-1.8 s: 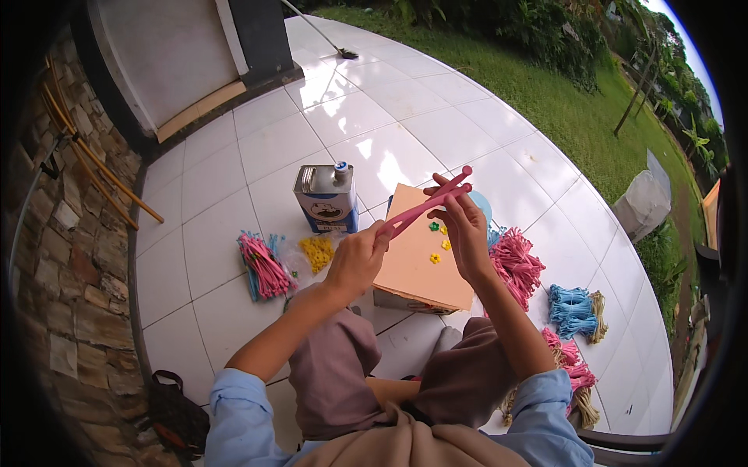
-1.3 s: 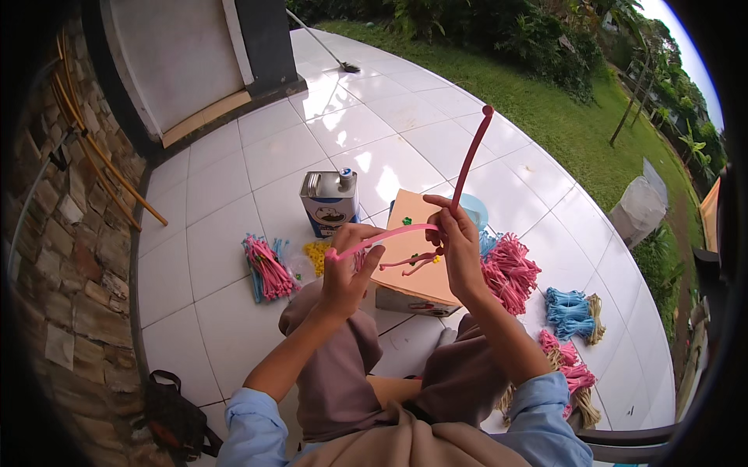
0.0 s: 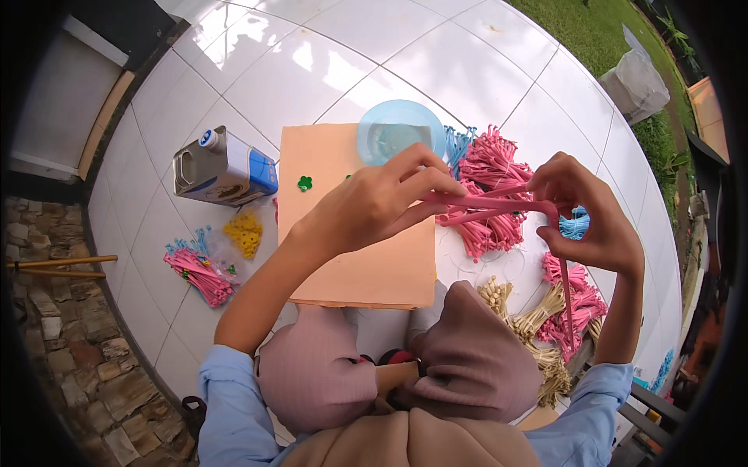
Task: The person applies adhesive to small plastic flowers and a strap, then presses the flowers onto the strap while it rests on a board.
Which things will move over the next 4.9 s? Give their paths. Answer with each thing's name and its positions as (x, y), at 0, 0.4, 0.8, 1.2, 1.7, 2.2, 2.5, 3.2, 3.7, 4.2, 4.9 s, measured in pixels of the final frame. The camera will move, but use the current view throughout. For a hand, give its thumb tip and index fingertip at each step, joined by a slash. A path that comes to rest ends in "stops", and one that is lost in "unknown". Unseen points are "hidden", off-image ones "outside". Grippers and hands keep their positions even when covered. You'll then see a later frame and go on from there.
pink plastic sandal strap: (532, 207) (455, 198) (432, 198) (431, 197) (431, 199) (429, 198) (431, 198) (420, 198) (417, 198) (429, 199) (431, 197)
left hand: (435, 209)/(454, 188) (397, 203)/(399, 194) (372, 203)/(388, 196) (366, 201)/(389, 192) (371, 205)/(394, 195) (370, 204)/(393, 196) (371, 207)/(392, 198) (373, 207)/(392, 198) (373, 207)/(391, 198) (374, 206)/(394, 196) (372, 204)/(387, 196)
right hand: (544, 232)/(533, 187) (469, 217)/(464, 187) (441, 213)/(445, 191) (431, 221)/(443, 200) (427, 237)/(441, 207) (431, 225)/(438, 201) (433, 207)/(433, 184) (394, 182)/(398, 152) (404, 185)/(407, 160) (423, 222)/(417, 201) (449, 205)/(445, 177)

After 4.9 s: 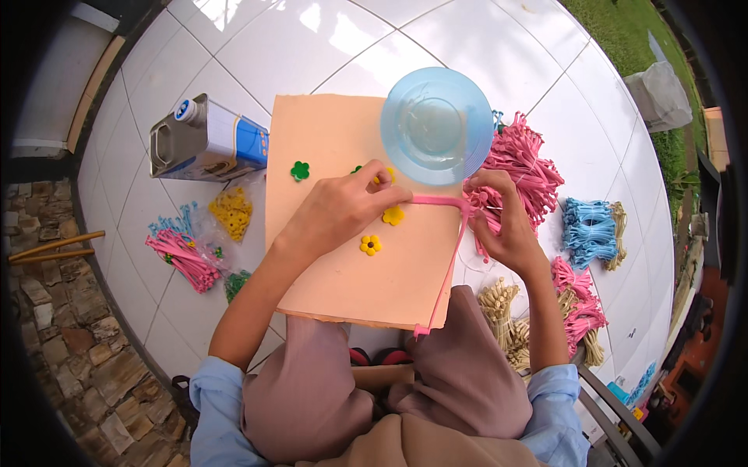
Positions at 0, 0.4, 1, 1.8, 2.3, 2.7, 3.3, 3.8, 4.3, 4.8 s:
pink plastic sandal strap: (456, 203) (471, 226) (561, 450) (328, 442) (201, 412) (261, 421) (146, 314) (191, 243) (290, 204) (287, 207)
pink plastic sandal strap: hidden hidden hidden hidden hidden hidden hidden hidden (287, 222) (270, 226)
left hand: (383, 204)/(403, 196) (383, 218)/(386, 201) outside/(480, 390) (303, 421)/(320, 418) (108, 340)/(147, 355) (205, 410)/(196, 371) (123, 366)/(87, 298) (169, 207)/(159, 192) (272, 204)/(258, 186) (243, 219)/(237, 198)
right hand: (475, 213)/(476, 182) (486, 226)/(487, 203) (572, 427)/outside (528, 461)/(529, 353) (376, 449)/(446, 381) (495, 412)/(632, 328) (349, 326)/(355, 259) (219, 281)/(230, 240) (298, 227)/(301, 206) (284, 226)/(288, 203)

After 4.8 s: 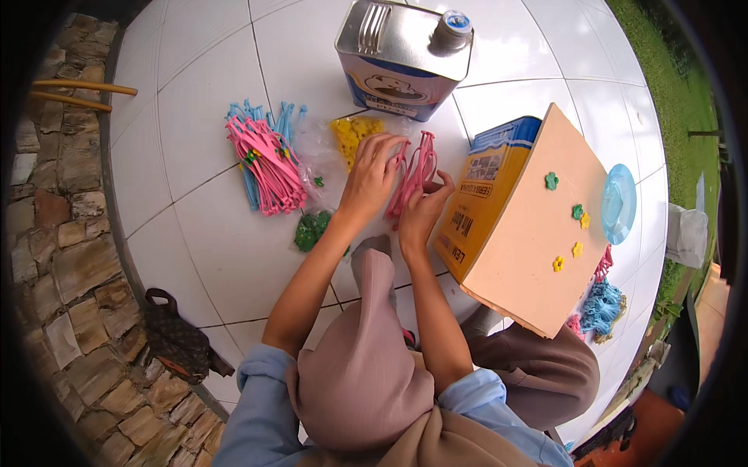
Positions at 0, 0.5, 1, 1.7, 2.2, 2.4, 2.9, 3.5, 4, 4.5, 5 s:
pink plastic sandal strap: (404, 182) (491, 228) (628, 370) (574, 396) (565, 384) (563, 381) (562, 364) (563, 379) (544, 320) (564, 313) (528, 293)
green plastic flower: (577, 211) (577, 211) (577, 211) (577, 211) (577, 211) (577, 211) (577, 211) (577, 211) (577, 211) (577, 211) (565, 197)
left hand: (390, 162)/(403, 138) (428, 174)/(474, 157) (597, 373)/(593, 347) (590, 360)/(576, 353) (572, 382)/(569, 385) (574, 397)/(572, 393) (583, 370)/(606, 331) (576, 366)/(589, 349) (589, 312)/(598, 283) (593, 310)/(590, 293) (556, 286)/(541, 299)
right hand: (418, 190)/(437, 171) (524, 268)/(589, 179) unknown

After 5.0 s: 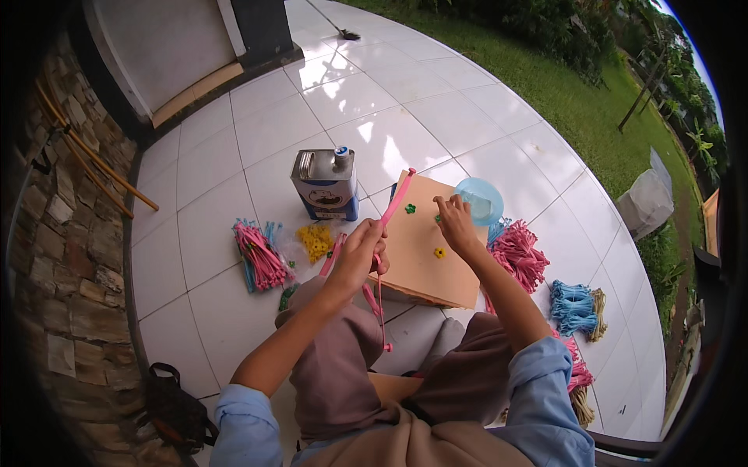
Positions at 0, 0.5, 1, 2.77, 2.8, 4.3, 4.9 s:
pink plastic sandal strap: (380, 239) (381, 239) (392, 244) (438, 218) (438, 218) (384, 239) (389, 228)
green plastic flower: (438, 218) (425, 224) (427, 256) (431, 226) (431, 227) (389, 180) (352, 240)
left hand: (378, 220)/(386, 238) (409, 235)/(392, 241) (421, 248)/(398, 245) (427, 239)/(433, 242) (428, 239)/(433, 241) (384, 186)/(398, 201) (348, 233)/(349, 212)
right hand: (441, 217)/(436, 200) (427, 233)/(433, 186) (433, 271)/(438, 235) (442, 228)/(473, 213) (442, 228)/(473, 213) (413, 240)/(421, 202) (392, 244)/(410, 192)

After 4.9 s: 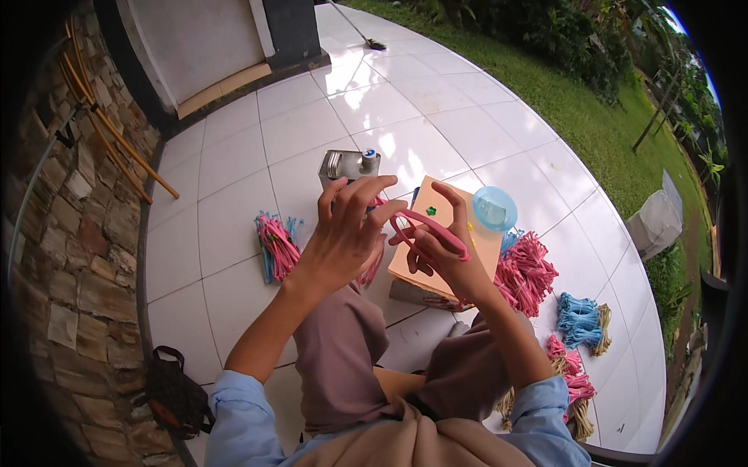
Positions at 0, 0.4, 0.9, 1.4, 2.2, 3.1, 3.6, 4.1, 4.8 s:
pink plastic sandal strap: (415, 218) (388, 227) (389, 222) (375, 232) (400, 247) (396, 241) (402, 234) (402, 228) (407, 226)
green plastic flower: (381, 226) (356, 261) (363, 272) (370, 283) hidden hidden hidden hidden hidden
yellow plastic flower: (456, 251) (456, 251) (456, 251) (456, 251) (456, 251) (456, 251) (450, 245) (442, 238) (444, 229)
left hand: (376, 222)/(380, 200) (362, 225)/(362, 219) (370, 220)/(363, 223) (365, 213)/(386, 225) (406, 244)/(395, 241) (406, 231)/(397, 236) (412, 232)/(401, 236) (426, 229)/(418, 225) (423, 224)/(418, 223)
right hand: (417, 233)/(434, 189) (454, 251)/(453, 206) (469, 226)/(500, 189) (481, 223)/(513, 188) (497, 209)/(524, 186) (467, 253)/(467, 233) (456, 254)/(453, 237) (447, 245)/(463, 204) (448, 229)/(474, 191)

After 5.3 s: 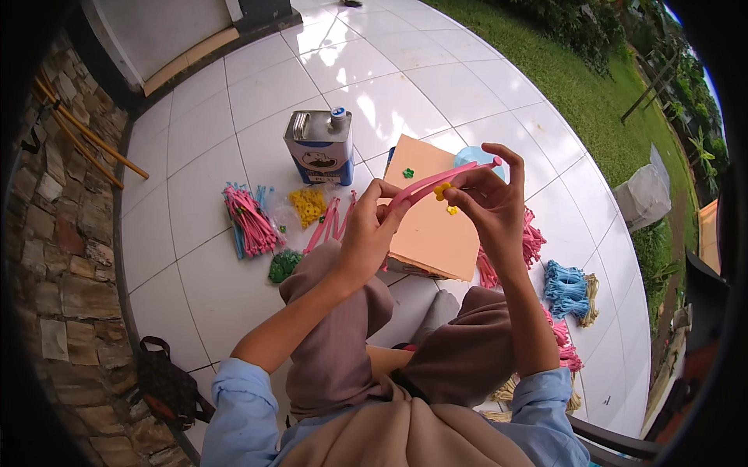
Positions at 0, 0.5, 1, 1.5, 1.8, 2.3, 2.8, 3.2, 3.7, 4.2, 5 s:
pink plastic sandal strap: (348, 216) (348, 216) (348, 216) (348, 216) (348, 216) (348, 216) (348, 216) (348, 216) (348, 216) (348, 216) (327, 185)
pink plastic sandal strap: (403, 198) (389, 217) (391, 223) (388, 223) (387, 226) (389, 225) (389, 213) (261, 137) (235, 203) (247, 211) (247, 211)
yellow plastic flower: (443, 191) (440, 194) (431, 193) (431, 193) (430, 191) (431, 194) (355, 146) (289, 109) (242, 208) (245, 211) hidden
left hand: (407, 202)/(396, 202) (414, 206)/(390, 213) (416, 208)/(396, 216) (418, 209)/(400, 216) (418, 208)/(402, 216) (415, 207)/(398, 217) (409, 198)/(381, 202) (284, 155)/(245, 121) (225, 175)/(213, 172) (237, 204)/(223, 202) (335, 213)/(335, 203)
right hand: (448, 192)/(479, 148) (444, 191)/(474, 159) (436, 190)/(468, 161) (435, 190)/(468, 162) (433, 190)/(465, 165) (442, 180)/(479, 157) (417, 172)/(455, 137) (347, 99)/(358, 98) (248, 218)/(255, 187) (267, 218)/(268, 194) (342, 217)/(360, 206)

